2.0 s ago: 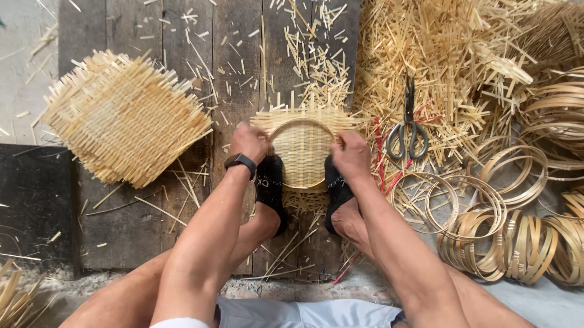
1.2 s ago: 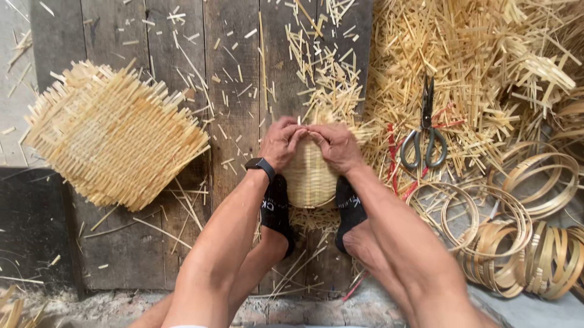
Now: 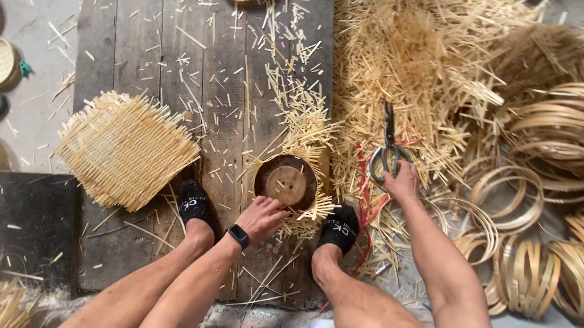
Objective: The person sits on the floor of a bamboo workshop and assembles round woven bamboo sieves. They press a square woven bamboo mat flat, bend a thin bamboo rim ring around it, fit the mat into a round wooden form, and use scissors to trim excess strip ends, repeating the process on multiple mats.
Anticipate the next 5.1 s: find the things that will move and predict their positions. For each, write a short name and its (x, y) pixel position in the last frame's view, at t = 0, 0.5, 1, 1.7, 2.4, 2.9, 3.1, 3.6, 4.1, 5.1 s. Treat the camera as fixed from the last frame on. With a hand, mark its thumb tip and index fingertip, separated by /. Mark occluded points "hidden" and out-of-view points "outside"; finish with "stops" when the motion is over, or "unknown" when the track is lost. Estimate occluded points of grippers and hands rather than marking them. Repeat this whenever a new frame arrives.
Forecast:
large metal scissors: (390, 148) (388, 175) (336, 191) (343, 180) (346, 176) (345, 179) (348, 176) (344, 177) (339, 176) (334, 174)
round dark wooden form: (286, 183) (284, 171) (292, 174) (295, 177) (292, 178) (296, 182) (295, 184) stops
woven bamboo mat: (292, 182) (288, 169) (293, 172) (295, 175) (292, 176) (297, 180) (296, 183) (294, 181) (293, 184) (294, 187)
thin bamboo rim ring: (286, 184) (284, 172) (292, 176) (294, 178) (292, 179) (296, 182) (295, 185) stops
left hand: (283, 220)/(290, 208) (303, 188)/(281, 149) (317, 185)/(274, 160) (314, 194)/(283, 157) (314, 197)/(284, 155) (303, 211)/(304, 164) (295, 213)/(307, 169) (307, 206)/(295, 160) (296, 211)/(302, 169) (289, 213)/(311, 177)
right hand: (381, 172)/(399, 159) (375, 191)/(386, 192) (336, 204)/(357, 200) (348, 186)/(363, 182) (353, 180)/(363, 176) (348, 180)/(362, 176) (363, 174)/(364, 177) (360, 174)/(365, 177) (350, 183)/(361, 175) (351, 179)/(357, 176)

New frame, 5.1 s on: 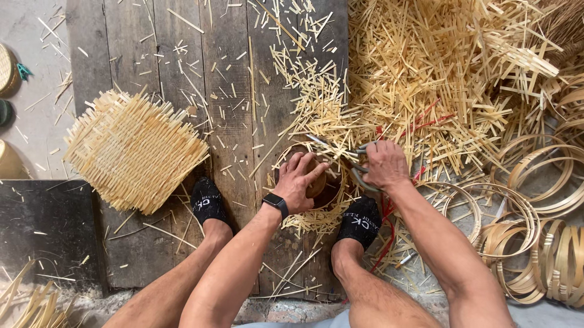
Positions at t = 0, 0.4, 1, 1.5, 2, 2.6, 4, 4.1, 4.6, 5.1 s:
large metal scissors: (352, 159) (354, 158) (362, 159) (408, 205) (407, 133) (395, 132) stops
round dark wooden form: (309, 176) (309, 174) (308, 177) (305, 170) (288, 178) (312, 186) (310, 171) (315, 174) (334, 179) (330, 189)
woven bamboo mat: (309, 176) (309, 174) (308, 177) hidden hidden hidden hidden hidden (321, 165) (300, 175)
thin bamboo rim ring: (309, 176) (309, 174) (308, 177) (306, 170) (294, 181) (318, 188) (309, 171) (309, 173) (320, 164) (300, 175)
left hand: (306, 204)/(327, 165) (320, 196)/(313, 151) (302, 205)/(322, 165) (323, 182)/(289, 152) (278, 154)/(270, 148) (309, 152)/(305, 148) (292, 189)/(290, 177) (292, 188)/(287, 166) (311, 177)/(308, 163) (275, 159)/(279, 156)
right hand: (371, 163)/(377, 159) (367, 168)/(377, 156) (375, 165)/(385, 166) (402, 219)/(411, 216) (397, 150)/(410, 149) (337, 173)/(342, 173) (340, 184)/(343, 182) (332, 186)/(346, 162) (327, 183)/(336, 168) (347, 182)/(332, 178)

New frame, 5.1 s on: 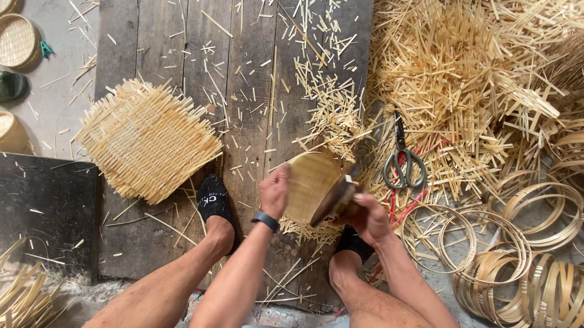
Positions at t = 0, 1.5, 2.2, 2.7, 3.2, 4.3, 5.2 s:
round dark wooden form: (338, 202) (308, 177) (307, 175) (307, 175) (307, 175) hidden hidden
woven bamboo mat: (308, 186) outside stops
thin bamboo rim ring: (308, 186) outside stops
woven bamboo mat: (150, 140) (147, 133) (146, 132) (150, 128) (217, 102) (312, 187) (312, 187)
thin bamboo rim ring: (439, 239) (439, 239) (439, 239) (439, 239) (439, 239) (442, 248) (487, 258)
left hand: (285, 167)/(288, 165) (186, 168)/(172, 149) (182, 179)/(165, 162) (179, 152)/(176, 150) (239, 164)/(242, 160) (263, 183)/(243, 168) (243, 168)/(234, 157)
right hand: (356, 197)/(341, 192) (337, 189)/(330, 185) (354, 194)/(346, 193) (350, 193)/(343, 192) (364, 184)/(349, 184) (429, 227)/(437, 224) (549, 240)/(553, 247)

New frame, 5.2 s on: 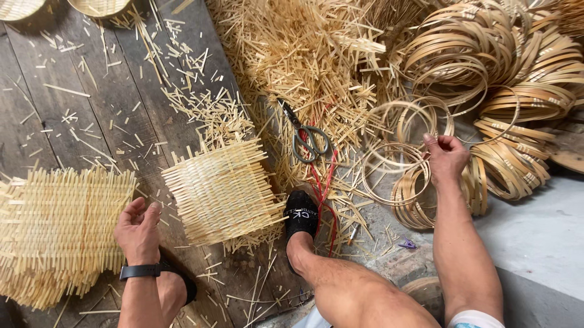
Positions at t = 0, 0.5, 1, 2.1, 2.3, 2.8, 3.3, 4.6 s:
thin bamboo rim ring: (395, 173) (401, 171) (320, 234) (218, 206) (217, 207) (220, 182) (222, 182) (225, 184)
left hand: (156, 205)/(144, 199) (167, 196)/(156, 189) (262, 189)/(267, 173) (173, 161)/(177, 174) (179, 160)/(176, 178) (190, 181)/(188, 180) (199, 190)/(193, 187) (199, 187)/(195, 187)
right hand: (425, 136)/(431, 140) (412, 142)/(415, 145) (292, 176)/(286, 158) (254, 137)/(250, 155) (250, 146)/(254, 163) (255, 159)/(258, 153) stops

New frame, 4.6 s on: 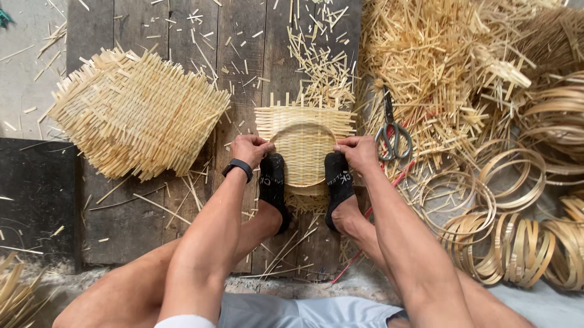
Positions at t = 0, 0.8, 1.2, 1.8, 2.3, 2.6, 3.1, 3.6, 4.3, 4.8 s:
large metal scissors: (391, 127) (391, 127) (391, 127) (391, 127) (391, 127) (384, 128) (386, 186) (359, 170) (368, 162) (358, 154)
round dark wooden form: hidden hidden hidden hidden (307, 148) (301, 158) (308, 154) (308, 152) (314, 160) (310, 158)
woven bamboo mat: (304, 146) (316, 148) (311, 150) (307, 156) (313, 154) (308, 157) (313, 150) (313, 149) (317, 157) (313, 156)
left hand: (271, 144)/(267, 142) (303, 126)/(303, 123) (303, 125)/(302, 122) (306, 124)/(301, 122) (303, 171)/(302, 165) (293, 184)/(295, 160) (318, 179)/(317, 135) (328, 166)/(303, 135) (318, 186)/(325, 147) (318, 184)/(309, 142)
right hand: (334, 146)/(338, 141) (285, 191)/(287, 157) (300, 154)/(300, 138) (340, 112)/(335, 117) (403, 158)/(402, 157) (376, 154)/(392, 141) (370, 192)/(382, 189) (354, 175)/(373, 175) (368, 159)/(377, 158) (369, 159)/(377, 159)

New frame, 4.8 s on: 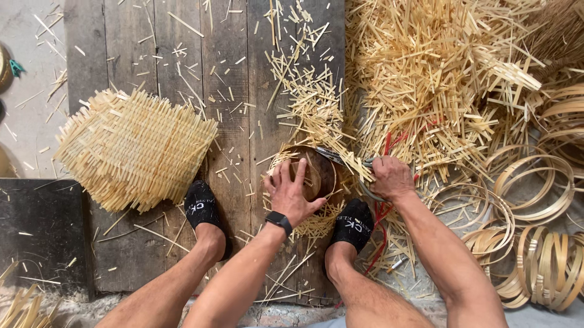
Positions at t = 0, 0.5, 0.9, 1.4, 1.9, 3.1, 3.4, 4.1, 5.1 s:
large metal scissors: (358, 166) (353, 170) (355, 169) (346, 169) (346, 170) (345, 173) (357, 175) (395, 145) (403, 143)
round dark wooden form: (306, 175) (309, 179) (305, 179) (308, 183) (308, 187) (301, 182) (300, 182) (303, 187) (309, 189)
thin bamboo rim ring: (306, 176) (309, 180) (305, 180) (308, 183) (308, 187) (301, 182) (300, 182) (303, 187) (309, 189)
left hand: (317, 201)/(303, 159) (309, 206)/(318, 165) (320, 195)/(294, 158) (307, 203)/(310, 163) (298, 213)/(321, 171) (313, 208)/(319, 170) (306, 209)/(319, 175) (307, 182)/(299, 154) (281, 172)/(278, 172)
right hand: (373, 169)/(381, 169) (364, 173)/(376, 165) (364, 174)/(377, 167) (363, 172)/(371, 166) (366, 177)/(370, 171) (367, 176)/(370, 170) (372, 174)/(377, 175) (382, 162)/(402, 158) (338, 190)/(345, 190)

